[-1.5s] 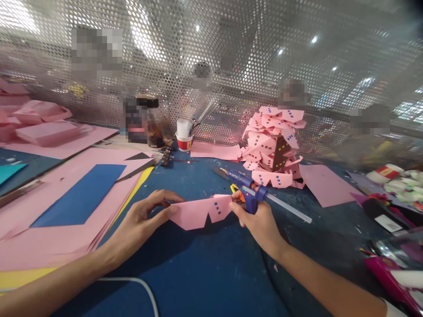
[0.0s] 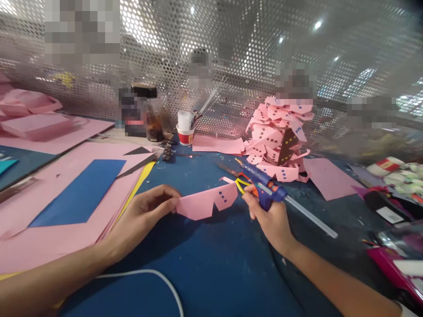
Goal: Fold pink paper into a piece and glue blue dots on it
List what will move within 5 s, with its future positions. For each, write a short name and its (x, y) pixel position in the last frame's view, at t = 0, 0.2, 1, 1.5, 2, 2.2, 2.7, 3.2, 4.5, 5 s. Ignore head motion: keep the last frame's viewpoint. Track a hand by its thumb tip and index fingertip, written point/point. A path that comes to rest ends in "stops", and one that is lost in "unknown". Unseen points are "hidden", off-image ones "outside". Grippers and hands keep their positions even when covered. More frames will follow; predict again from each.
pink folded paper piece with blue dots: (206, 203) (200, 197) (204, 194) stops
blue hot glue gun: (266, 184) (243, 208) (226, 219) stops
right hand: (246, 196)/(244, 193) (232, 220)/(230, 216) (221, 231)/(224, 230) (222, 230)/(227, 232) (220, 233)/(225, 233) (220, 233)/(225, 233) (220, 233)/(230, 236) (221, 233)/(230, 235) stops

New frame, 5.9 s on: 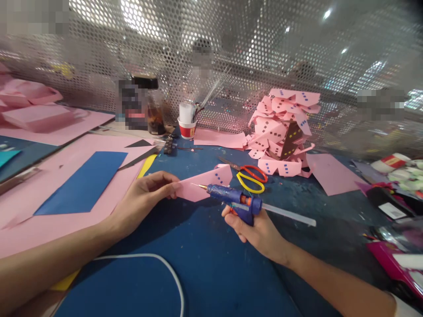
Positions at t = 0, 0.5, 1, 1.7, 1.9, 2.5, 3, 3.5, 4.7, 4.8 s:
pink folded paper piece with blue dots: (204, 181) (192, 167) (191, 164) (192, 166) (191, 167) (193, 167) (200, 175) (208, 189) (211, 192) (211, 192)
blue hot glue gun: (238, 199) (244, 192) (249, 208) (249, 210) (248, 211) (248, 210) (253, 207) (242, 218) (234, 223) (235, 222)
left hand: (181, 184)/(179, 191) (171, 172)/(170, 177) (169, 172)/(169, 174) (170, 173)/(170, 176) (171, 173)/(170, 176) (170, 173)/(171, 178) (176, 181)/(176, 185) (187, 194)/(186, 196) stops
right hand: (227, 217)/(224, 218) (239, 210)/(236, 216) (247, 231)/(249, 232) (249, 231)/(253, 233) (248, 231)/(253, 234) (247, 230)/(252, 233) (245, 225)/(248, 230) (234, 231)/(237, 226) (237, 234)/(231, 226) (239, 233)/(232, 225)

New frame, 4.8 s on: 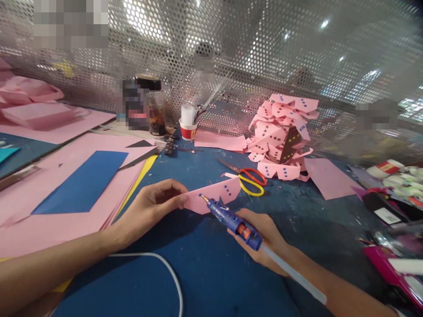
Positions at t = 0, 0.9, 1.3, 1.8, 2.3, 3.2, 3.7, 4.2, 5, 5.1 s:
right hand: (238, 235)/(232, 227) (237, 237)/(231, 229) (239, 237)/(232, 227) (237, 236)/(236, 231) (237, 235)/(237, 232) stops

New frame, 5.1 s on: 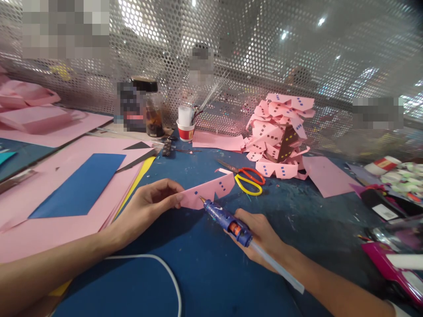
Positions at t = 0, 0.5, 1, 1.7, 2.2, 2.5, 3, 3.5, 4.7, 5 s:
pink folded paper piece with blue dots: (207, 191) (205, 190) (196, 174) (186, 162) (188, 164) (188, 165) (188, 166) (189, 165) (201, 184) (203, 186)
blue hot glue gun: (229, 223) (237, 214) (237, 215) (230, 220) (219, 225) (216, 225) (215, 226) (213, 227) (232, 221) (228, 224)
left hand: (185, 196)/(184, 199) (184, 192)/(182, 197) (174, 180)/(174, 185) (166, 171)/(167, 174) (166, 172)/(167, 176) (168, 172)/(167, 176) (168, 173)/(167, 176) (168, 173)/(168, 177) (179, 188)/(178, 191) (180, 190)/(179, 192)
right hand: (233, 234)/(238, 233) (231, 224)/(232, 226) (230, 225)/(230, 224) (226, 235)/(223, 233) (217, 238)/(223, 244) (216, 241)/(223, 244) (216, 241)/(222, 244) (216, 241)/(223, 244) (230, 235)/(228, 229) (229, 233)/(224, 227)

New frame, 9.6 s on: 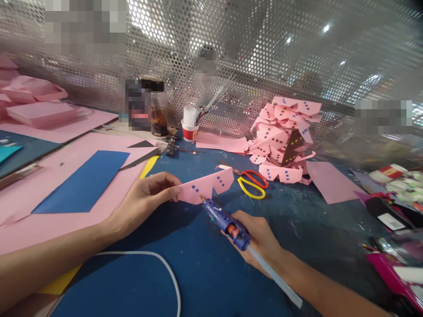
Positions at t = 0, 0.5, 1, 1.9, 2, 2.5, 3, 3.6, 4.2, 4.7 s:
pink folded paper piece with blue dots: (206, 187) (205, 187) (205, 187) (205, 187) (205, 187) (205, 185) (205, 186) (203, 181) (195, 166) (189, 160)
blue hot glue gun: (228, 225) (227, 223) (227, 224) (227, 224) (227, 224) (227, 224) (231, 218) (231, 218) (233, 216) (236, 214)
left hand: (183, 188)/(181, 192) (183, 189)/(180, 192) (183, 189)/(182, 193) (180, 188)/(180, 192) (181, 189)/(180, 192) (181, 188)/(179, 191) (182, 187)/(180, 191) (179, 183)/(178, 188) (173, 173)/(173, 176) (169, 168)/(166, 171)
right hand: (228, 234)/(229, 230) (231, 235)/(231, 232) (231, 234)/(233, 232) (232, 235)/(236, 234) (232, 234)/(237, 234) (232, 235)/(236, 233) (231, 231)/(233, 230) (229, 232)/(229, 227) stops

